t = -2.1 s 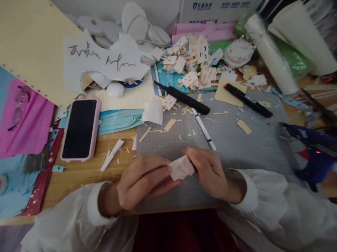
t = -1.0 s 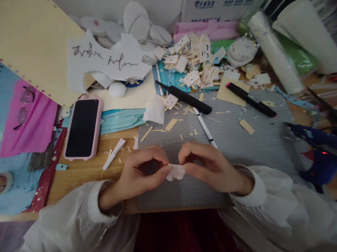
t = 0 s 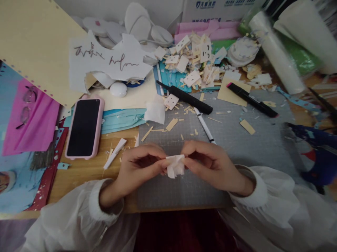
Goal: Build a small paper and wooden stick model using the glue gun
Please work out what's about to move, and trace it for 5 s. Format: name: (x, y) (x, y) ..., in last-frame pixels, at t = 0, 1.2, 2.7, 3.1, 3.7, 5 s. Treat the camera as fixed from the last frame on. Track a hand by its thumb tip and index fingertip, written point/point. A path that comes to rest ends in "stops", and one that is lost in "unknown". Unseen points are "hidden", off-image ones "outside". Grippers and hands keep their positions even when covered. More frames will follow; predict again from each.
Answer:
small paper square with folded tissue attached: (175, 165) (174, 170) (181, 147) (182, 148) (183, 152) (145, 112)
right hand: (183, 159)/(185, 167) (182, 174)/(178, 159) (185, 151)/(194, 138) (185, 152)/(192, 139) (185, 156)/(194, 139) (184, 207)/(190, 196)

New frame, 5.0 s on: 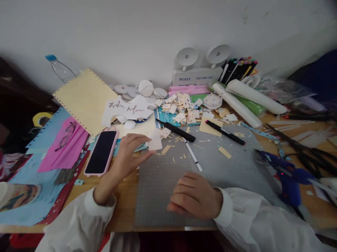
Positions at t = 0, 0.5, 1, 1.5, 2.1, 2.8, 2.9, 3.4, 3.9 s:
torn white tissue piece: (155, 142) (155, 142) (155, 142) (155, 142) (156, 140) (151, 157) (160, 174) (176, 216) (180, 203)
small yellow rectangular strip: (225, 152) (225, 152) (225, 152) (225, 152) (221, 155) (199, 180) (185, 194) (178, 231) hidden
left hand: (154, 151)/(151, 141) (150, 138)/(144, 128) (150, 167)/(157, 177) (151, 185)/(186, 198) (154, 144)/(158, 146) (141, 163)/(146, 158) (147, 176)/(155, 171) (165, 211)/(174, 206) (123, 188)/(130, 180)
right hand: (168, 207)/(174, 202) (166, 210)/(182, 205) (175, 191)/(182, 196) (161, 204)/(166, 174) (224, 160)/(221, 153) (204, 182)/(201, 182) (191, 191)/(187, 193) (185, 228)/(177, 231) (195, 217)/(194, 220)

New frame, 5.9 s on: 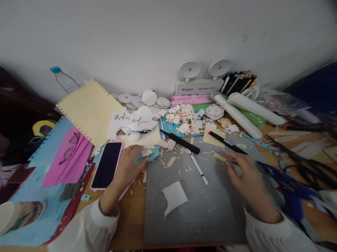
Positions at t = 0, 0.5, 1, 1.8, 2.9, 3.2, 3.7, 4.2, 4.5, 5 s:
small paper square with folded tissue attached: (146, 152) (142, 151) (141, 166) (203, 251) (182, 197) (178, 185) (180, 190) (179, 191) (180, 194) (182, 192)
small pale square card: (171, 145) (171, 145) (167, 144) (171, 149) (180, 203) (182, 188) (187, 173) stops
left hand: (147, 158)/(145, 149) (143, 153)/(144, 152) (136, 170)/(138, 168) (195, 251)/outside unknown
right hand: (227, 163)/(223, 154) (184, 158)/(180, 158) (164, 141)/(164, 143) (172, 152)/(173, 151) (183, 200)/(179, 192) (180, 184)/(181, 182) (186, 187)/(182, 186) (192, 195)/(189, 188) (184, 186)/(190, 201) (183, 184)/(188, 194)

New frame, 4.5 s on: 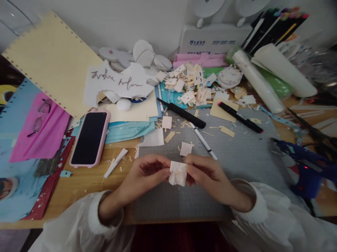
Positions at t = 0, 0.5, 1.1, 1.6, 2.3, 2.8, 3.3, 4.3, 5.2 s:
small paper square with folded tissue attached: (178, 174) (179, 171) (180, 164) stops
black utility knife: (184, 114) (184, 114) (184, 114) (183, 115) (214, 96) (222, 181) (217, 192) (217, 186) (188, 203)
rolled white paper strip: (116, 163) (116, 163) (120, 161) (148, 187) (166, 179) (153, 188) (154, 187) (165, 175) (160, 177)
left hand: (173, 171)/(174, 169) (173, 173)/(176, 174) (120, 166)/(120, 162) (147, 195)/(148, 190) (169, 184)/(170, 182) (155, 195)/(157, 187) (155, 194)/(156, 188) (158, 183)/(164, 176) (152, 188)/(154, 187)
right hand: (185, 165)/(190, 182) (183, 162)/(187, 174) (208, 163)/(208, 165) (199, 125)/(198, 122) (221, 114)/(216, 115) (238, 199)/(223, 192) (226, 214)/(217, 198) (222, 211)/(217, 191) (202, 226)/(190, 196)

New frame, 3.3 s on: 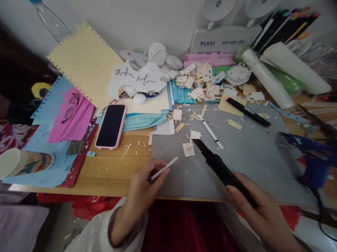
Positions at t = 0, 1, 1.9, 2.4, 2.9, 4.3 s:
black utility knife: (222, 171) (223, 167) (196, 181) (194, 181) (191, 180) (194, 187)
rolled white paper strip: (165, 168) (175, 159) (169, 161) (169, 161) (168, 161) (165, 164)
left hand: (167, 171)/(167, 167) (169, 164)/(174, 158) (163, 168)/(165, 168) stops
right hand: (229, 188)/(222, 176) (227, 187)/(222, 172) (207, 200)/(198, 173) (206, 200)/(193, 176) (201, 196)/(189, 173) (213, 208)/(197, 182)

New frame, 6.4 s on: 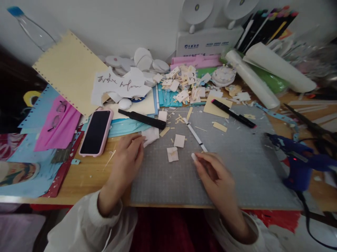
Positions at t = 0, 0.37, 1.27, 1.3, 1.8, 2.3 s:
small paper square with folded tissue attached: (173, 154) (174, 154) (172, 161) (172, 162) (170, 160) (172, 162)
rolled white paper strip: (194, 157) (195, 157) (179, 160) (176, 161) (169, 161) (172, 159)
left hand: (142, 146)/(148, 140) (174, 161)/(175, 145) (166, 174)/(168, 163) (165, 175)/(168, 163) (162, 173)/(168, 163) (161, 174)/(169, 164)
right hand: (196, 164)/(195, 157) (196, 163)/(195, 158) (182, 167)/(180, 160) (180, 167)/(177, 160) (172, 165)/(168, 160) (185, 160)/(181, 157)

